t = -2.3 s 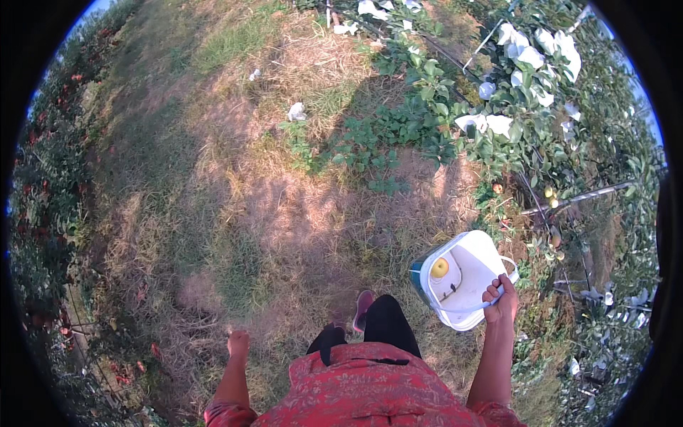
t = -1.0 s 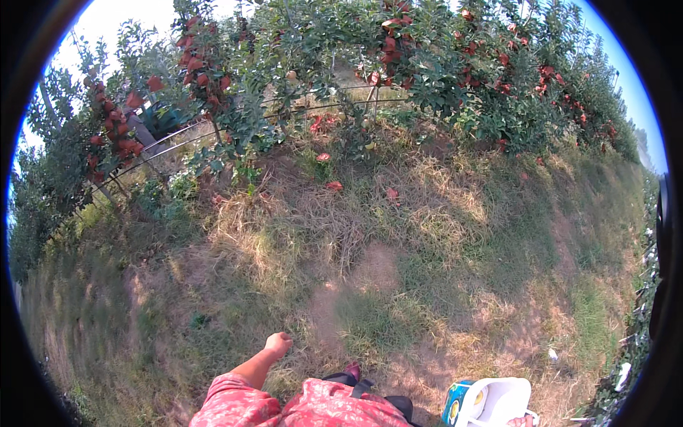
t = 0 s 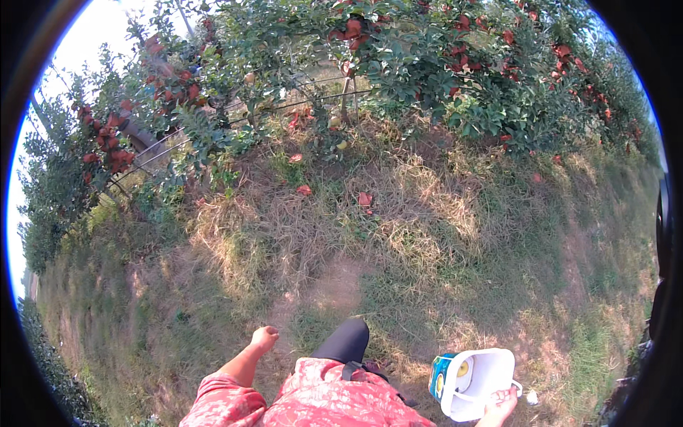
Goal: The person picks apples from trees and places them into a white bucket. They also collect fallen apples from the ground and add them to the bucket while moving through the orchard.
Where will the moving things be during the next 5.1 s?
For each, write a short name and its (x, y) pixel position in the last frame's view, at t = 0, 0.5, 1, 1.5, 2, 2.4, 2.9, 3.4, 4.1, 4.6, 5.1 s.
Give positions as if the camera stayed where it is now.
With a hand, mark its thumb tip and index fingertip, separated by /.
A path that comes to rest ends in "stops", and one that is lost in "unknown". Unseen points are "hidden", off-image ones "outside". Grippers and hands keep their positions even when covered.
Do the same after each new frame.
white plastic bucket: (474, 384) (523, 346) (552, 330) (572, 317) (596, 300) (601, 298) (614, 284) (630, 265) (633, 253) (642, 240) (645, 236)
left hand: (278, 336)/(275, 333) (342, 277)/(340, 276) (463, 204)/(461, 203) (460, 233)/(459, 233) (512, 210)/(510, 209) (571, 193)/(569, 192) (561, 198)/(558, 197) (576, 204)/(574, 203) (600, 191)/(598, 192) (608, 193)/(608, 194) (623, 185)/(622, 185)
right hand: (517, 388)/(511, 394) (555, 353)/(553, 355) (565, 324)/(564, 324) (586, 332)/(586, 333) (606, 316)/(606, 316) (616, 313)/(616, 312) (622, 294)/(622, 293) (639, 273)/(638, 274) (641, 260)/(642, 259) (647, 247)/(647, 247) (652, 242)/(651, 241)

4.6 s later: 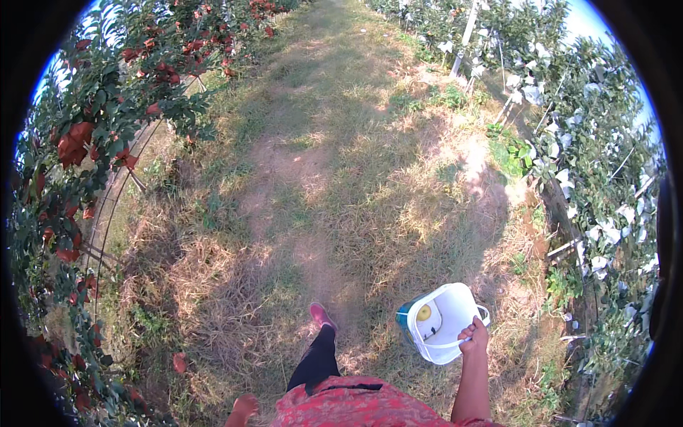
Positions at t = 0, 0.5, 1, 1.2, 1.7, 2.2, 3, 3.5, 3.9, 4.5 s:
white plastic bucket: (441, 323) (437, 253) (403, 170) (391, 133) (383, 97) (383, 86) (385, 49) (393, 49) (405, 38) (415, 27)
left hand: (257, 403)/(259, 402) (255, 234)/(255, 233) (240, 226)/(239, 227) (250, 194)/(250, 197) (267, 107)/(267, 108) (286, 100)/(286, 102) (310, 55)/(310, 56) (325, 56)/(325, 58) (353, 44)/(352, 46) (406, 25)/(407, 25)
right hand: (476, 317)/(476, 325) (474, 236)/(474, 241) (431, 158)/(431, 159) (417, 128)/(417, 129) (404, 90)/(403, 90) (402, 81)/(402, 80) (399, 42)/(399, 44) (402, 47)/(403, 48) (411, 36)/(412, 37) (420, 26)/(421, 28)

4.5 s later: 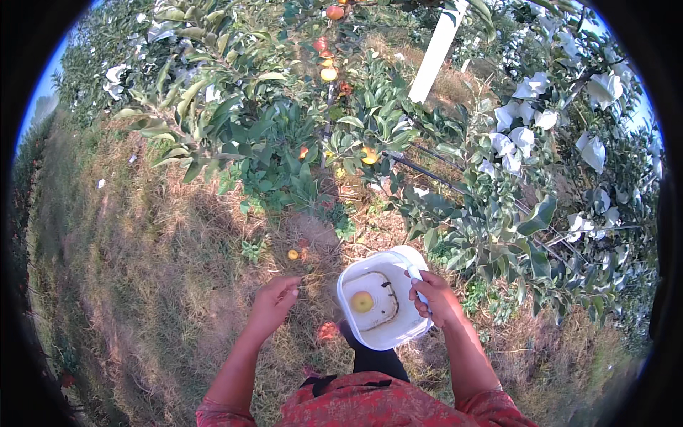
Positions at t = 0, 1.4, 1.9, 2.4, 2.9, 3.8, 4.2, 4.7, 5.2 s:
white plastic bucket: (382, 298) (364, 214) (367, 214) (366, 215) (372, 210) (379, 211) (370, 209) (352, 202) (355, 204)
orange-yellow apple: (303, 153) (303, 156) (302, 154) (288, 173) (295, 170) (302, 175) (360, 216) hidden hidden
left hand: (294, 293)/(296, 283) (291, 161)/(297, 162) (294, 151)/(298, 154) (283, 162)/(284, 169) (288, 161)/(287, 165) (300, 161)/(303, 169) (360, 236)/(361, 235) (359, 241)/(357, 235) (320, 61)/(318, 62)
right hand: (414, 282)/(407, 278) (374, 221)/(372, 223) (377, 220)/(374, 220) (377, 220)/(374, 220) (379, 212)/(377, 213) (389, 205)/(385, 209) (373, 206)/(369, 211) (361, 197)/(354, 200) (363, 198)/(358, 203)

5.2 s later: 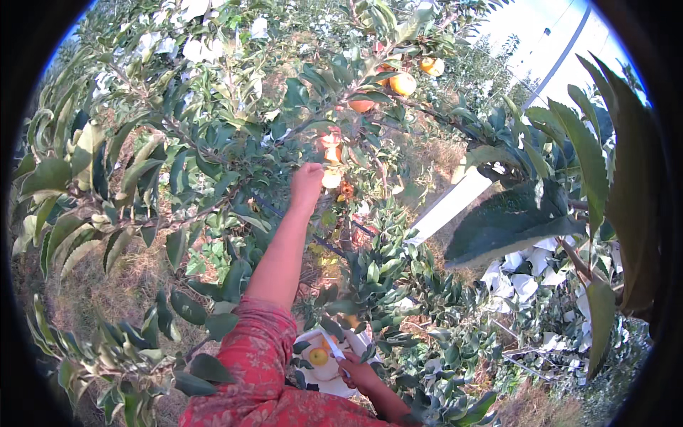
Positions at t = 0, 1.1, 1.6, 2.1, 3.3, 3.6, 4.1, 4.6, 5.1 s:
white plastic bucket: (330, 361) (333, 345) (332, 343) (320, 348) (332, 350) (334, 345) (336, 346) (329, 346) (317, 343)
red apple: (329, 132) (328, 140) (302, 156) hidden hidden hidden hidden hidden hidden
red-orange apple: (331, 142) (331, 142) (331, 142) (331, 142) (329, 157) (330, 158) (310, 162) (312, 347) (308, 332)
left hand: (324, 171)/(322, 168) (336, 139)/(353, 124) (303, 147)/(306, 149) (338, 347)/(338, 343) (337, 159)/(337, 156) (338, 164)/(340, 156) (315, 167)/(312, 164) (315, 346)/(313, 344) (311, 348)/(307, 346)
right hand: (339, 359)/(333, 357) (350, 346)/(347, 344) (350, 339)/(346, 335) (345, 333)/(335, 334) (354, 347)/(347, 347) (355, 341)/(346, 343) (359, 342)/(349, 343) (352, 334)/(341, 338) (347, 332)/(337, 334)

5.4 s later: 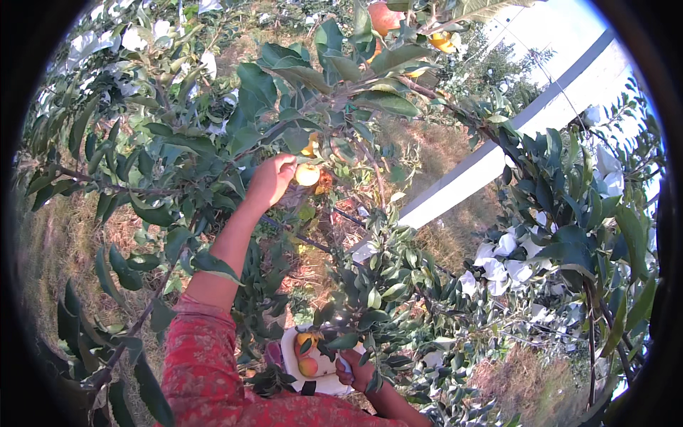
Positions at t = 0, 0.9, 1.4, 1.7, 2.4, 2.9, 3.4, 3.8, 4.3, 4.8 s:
white plastic bucket: (319, 361) (327, 358) (327, 361) (324, 369) (334, 364) (331, 365) (334, 368) (335, 368) (331, 369) (329, 363)
small yellow-orange apple: (309, 144) (292, 151) (307, 366) (306, 339) hidden hidden hidden hidden hidden hidden
red and yellow apple: (349, 85) (349, 85) (349, 85) (349, 85) (342, 81) (340, 81) (339, 82) (331, 107) (319, 349) hidden
left hand: (294, 179)/(292, 174) (298, 143)/(297, 141) (315, 371)/(315, 367) (311, 355)/(311, 351) (338, 62)/(336, 65) (360, 67)/(355, 72) (357, 70)/(352, 76) (347, 87)/(345, 91) (318, 364)/(314, 358) (312, 211)/(315, 210)

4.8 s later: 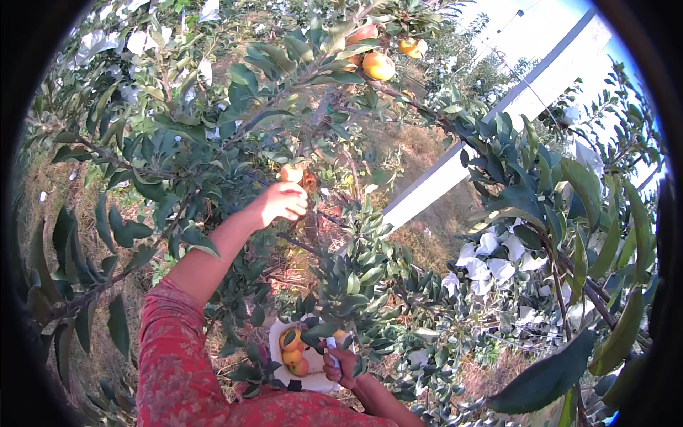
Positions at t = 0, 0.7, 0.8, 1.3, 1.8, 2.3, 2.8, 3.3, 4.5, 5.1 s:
yellow-orange apple: (291, 173) (286, 180) (287, 176) (292, 278) (308, 340) hidden hidden hidden hidden hidden
pinkish red apple: (362, 35) (362, 35) (362, 35) (362, 35) (362, 35) (362, 35) (358, 34) (342, 26) (301, 348) hidden
left hand: (294, 206)/(298, 205) (293, 163)/(296, 169) (295, 161)/(295, 167) (303, 280)/(303, 284) (298, 358)/(301, 356) (336, 27)/(337, 22) (370, 30)/(367, 33) (370, 26)/(360, 28) (300, 357)/(300, 355) (357, 57)/(353, 53)
right hand: (330, 347)/(322, 346) (333, 348)/(325, 347) (333, 347)/(325, 348) (332, 349)/(323, 349) (331, 352)/(322, 350) (329, 349)/(320, 347) (334, 346)/(326, 345) (335, 349)/(327, 348) (331, 351)/(323, 349) (329, 349)/(329, 361)

